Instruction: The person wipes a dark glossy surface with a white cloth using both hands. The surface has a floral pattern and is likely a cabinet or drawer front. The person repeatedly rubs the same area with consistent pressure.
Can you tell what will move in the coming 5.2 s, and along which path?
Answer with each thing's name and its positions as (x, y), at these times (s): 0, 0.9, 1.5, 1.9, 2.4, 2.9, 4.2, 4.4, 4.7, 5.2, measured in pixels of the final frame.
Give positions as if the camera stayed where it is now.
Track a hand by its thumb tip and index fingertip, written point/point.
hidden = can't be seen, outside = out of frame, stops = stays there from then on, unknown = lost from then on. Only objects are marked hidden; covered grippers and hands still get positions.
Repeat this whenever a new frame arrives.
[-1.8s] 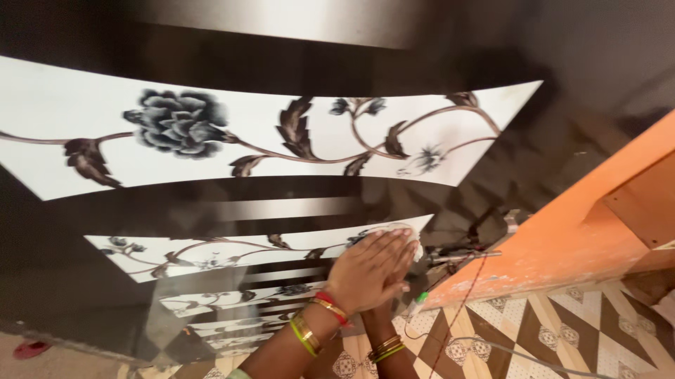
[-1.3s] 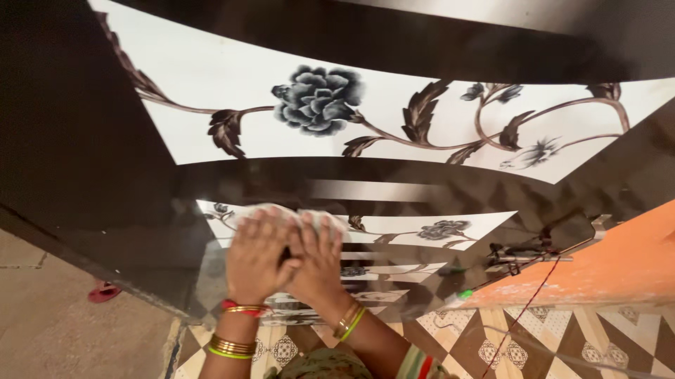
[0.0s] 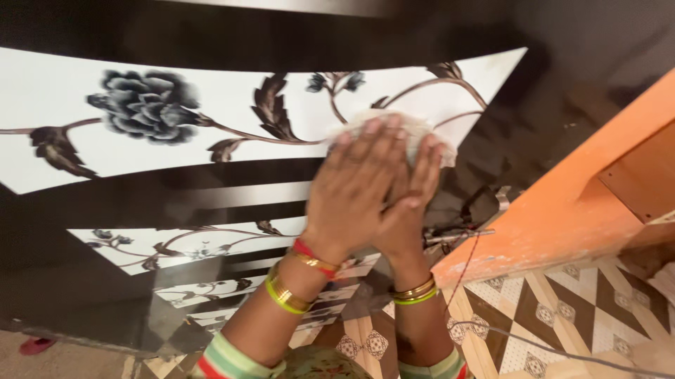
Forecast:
white cloth: (395, 140) (355, 28) (393, 214) (430, 188) (393, 18) (175, 155) (418, 104) (431, 153) (391, 214) (447, 162)
left hand: (411, 200)/(394, 137) (395, 123)/(352, 19) (381, 261)/(406, 214) (395, 227)/(434, 199) (368, 88)/outside (211, 191)/(162, 145) (415, 153)/(431, 100) (419, 188)/(441, 150) (378, 242)/(405, 215) (420, 193)/(462, 166)
right hand: (360, 187)/(401, 145) (330, 110)/(360, 41) (353, 243)/(381, 220) (403, 217)/(421, 203) (407, 67)/(401, 27) (192, 168)/(166, 149) (436, 148)/(439, 117) (431, 180)/(440, 161) (382, 239)/(394, 225) (425, 198)/(444, 181)

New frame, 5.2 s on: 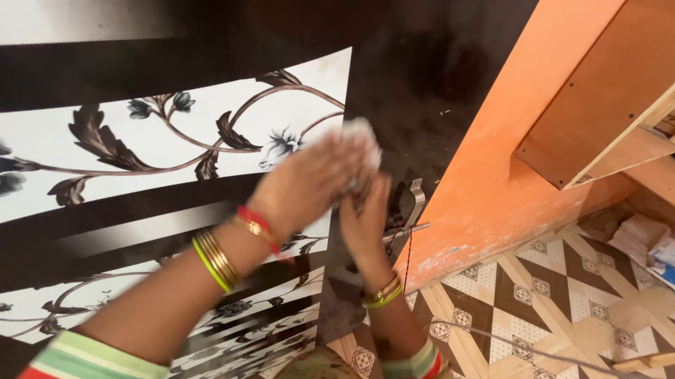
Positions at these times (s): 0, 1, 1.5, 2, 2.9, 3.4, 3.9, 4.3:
white cloth: (355, 154) (341, 204) (370, 114) (354, 65) (304, 105) (316, 122) (307, 215) (319, 131)
left hand: (334, 188)/(365, 154) (313, 233)/(354, 205) (346, 165)/(382, 121) (324, 123)/(348, 55) (302, 167)/(309, 109) (305, 157)/(315, 107) (302, 233)/(308, 203) (312, 172)/(312, 132)
right hand: (348, 193)/(360, 173) (312, 247)/(337, 216) (343, 180)/(371, 146) (344, 98)/(363, 71) (318, 140)/(334, 116) (323, 142)/(335, 118) (316, 234)/(319, 208) (321, 168)/(331, 135)

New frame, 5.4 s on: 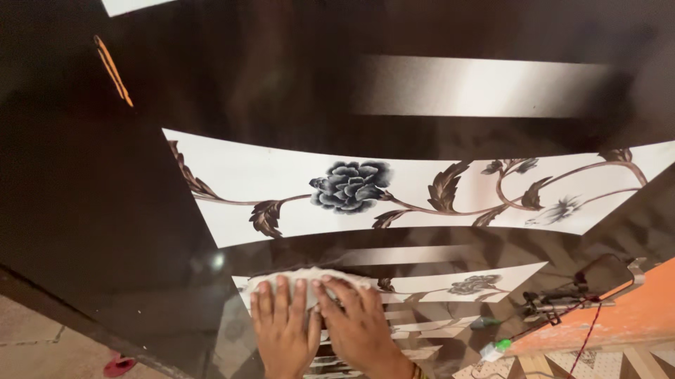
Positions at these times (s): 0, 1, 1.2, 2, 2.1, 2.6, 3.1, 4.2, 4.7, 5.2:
white cloth: (311, 288) (535, 273) (547, 268) (303, 273) (304, 275) (469, 290) (559, 243) (532, 186) (611, 220) (486, 171)
left hand: (316, 307)/(302, 279) (524, 298)/(535, 267) (538, 294)/(550, 263) (322, 298)/(297, 273) (318, 298)/(290, 276) (458, 311)/(457, 287) (544, 270)/(565, 240) (512, 231)/(525, 190) (586, 249)/(614, 212) (467, 220)/(483, 174)
right hand: (326, 309)/(319, 283) (527, 298)/(540, 269) (542, 293)/(553, 265) (326, 292)/(319, 275) (319, 290)/(312, 274) (475, 295)/(475, 286) (558, 253)/(576, 240) (546, 209)/(553, 188) (594, 237)/(626, 213) (492, 202)/(504, 166)

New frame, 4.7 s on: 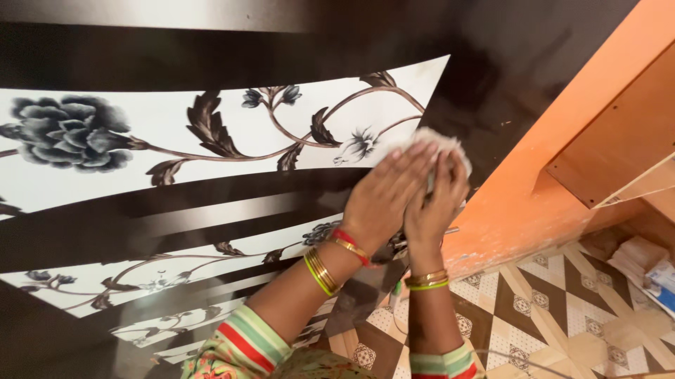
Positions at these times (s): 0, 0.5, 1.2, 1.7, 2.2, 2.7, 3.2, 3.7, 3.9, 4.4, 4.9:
white cloth: (430, 157) (272, 123) (147, 225) (308, 194) (398, 197) (370, 92) (141, 185) (207, 169) (310, 161) (416, 191) (294, 129)
left hand: (412, 188)/(427, 149) (273, 178)/(264, 125) (180, 259)/(142, 222) (315, 227)/(306, 191) (397, 225)/(408, 188) (356, 137)/(362, 90) (157, 234)/(137, 184) (226, 218)/(201, 171) (304, 209)/(306, 166) (406, 227)/(423, 188) (278, 183)/(288, 136)
right hand: (424, 176)/(442, 148) (288, 155)/(283, 115) (167, 252)/(143, 222) (323, 222)/(321, 188) (401, 223)/(411, 192) (362, 134)/(389, 93) (160, 228)/(150, 180) (223, 205)/(219, 159) (310, 200)/(326, 154) (400, 221)/(426, 189) (283, 169)/(312, 121)

